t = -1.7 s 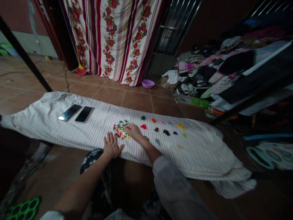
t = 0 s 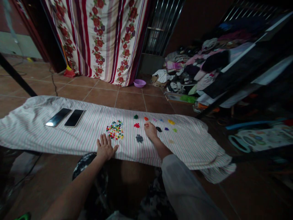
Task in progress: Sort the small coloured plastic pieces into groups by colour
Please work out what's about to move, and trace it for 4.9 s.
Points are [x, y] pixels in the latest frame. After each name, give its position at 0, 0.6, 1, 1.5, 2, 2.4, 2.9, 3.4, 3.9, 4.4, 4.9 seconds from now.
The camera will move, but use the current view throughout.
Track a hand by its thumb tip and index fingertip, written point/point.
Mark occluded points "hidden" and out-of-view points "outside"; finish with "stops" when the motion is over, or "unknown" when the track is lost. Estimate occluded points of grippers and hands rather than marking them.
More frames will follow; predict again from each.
right hand: [146, 126]/[144, 125] [149, 127]/[147, 127] [150, 126]/[147, 125] [124, 139]/[124, 134] [117, 135]/[118, 130] [114, 137]/[113, 134] [115, 132]/[113, 130] [114, 135]/[109, 133] [122, 139]/[118, 138] [122, 140]/[118, 139] [124, 134]/[121, 132]

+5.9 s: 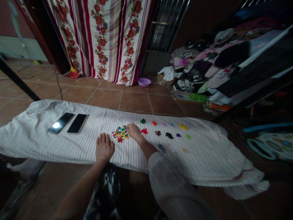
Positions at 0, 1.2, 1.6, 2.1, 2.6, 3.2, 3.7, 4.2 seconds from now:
small green plastic piece: [127, 127] hidden [145, 121] hidden hidden hidden hidden hidden
small light blue plastic piece: hidden hidden hidden hidden [128, 128] [132, 128] [163, 125] [171, 125]

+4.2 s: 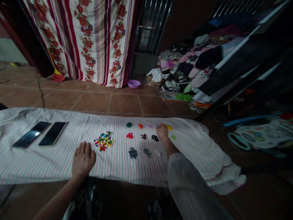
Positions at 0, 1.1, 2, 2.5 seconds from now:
right hand: [157, 127]/[157, 126] [162, 128]/[160, 124] [118, 134]/[114, 134] [112, 132]/[107, 131]

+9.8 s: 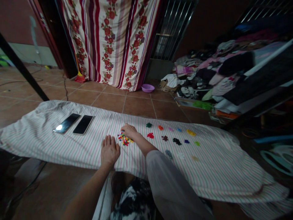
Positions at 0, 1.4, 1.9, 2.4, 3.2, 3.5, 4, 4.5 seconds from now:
small yellow plastic piece: [122, 130] hidden [184, 133] [183, 132] hidden hidden hidden hidden

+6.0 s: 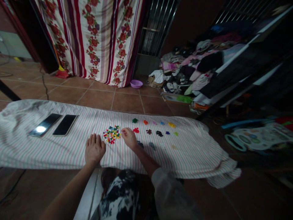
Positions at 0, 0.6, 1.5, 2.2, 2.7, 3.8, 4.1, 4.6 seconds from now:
small pink plastic piece: [122, 131] [156, 124] [155, 122] [156, 121] hidden hidden hidden hidden
right hand: [123, 133]/[120, 132] [157, 125]/[154, 123] [157, 125]/[153, 120] [156, 125]/[154, 120] [150, 122]/[147, 120] [108, 137]/[106, 137] stops

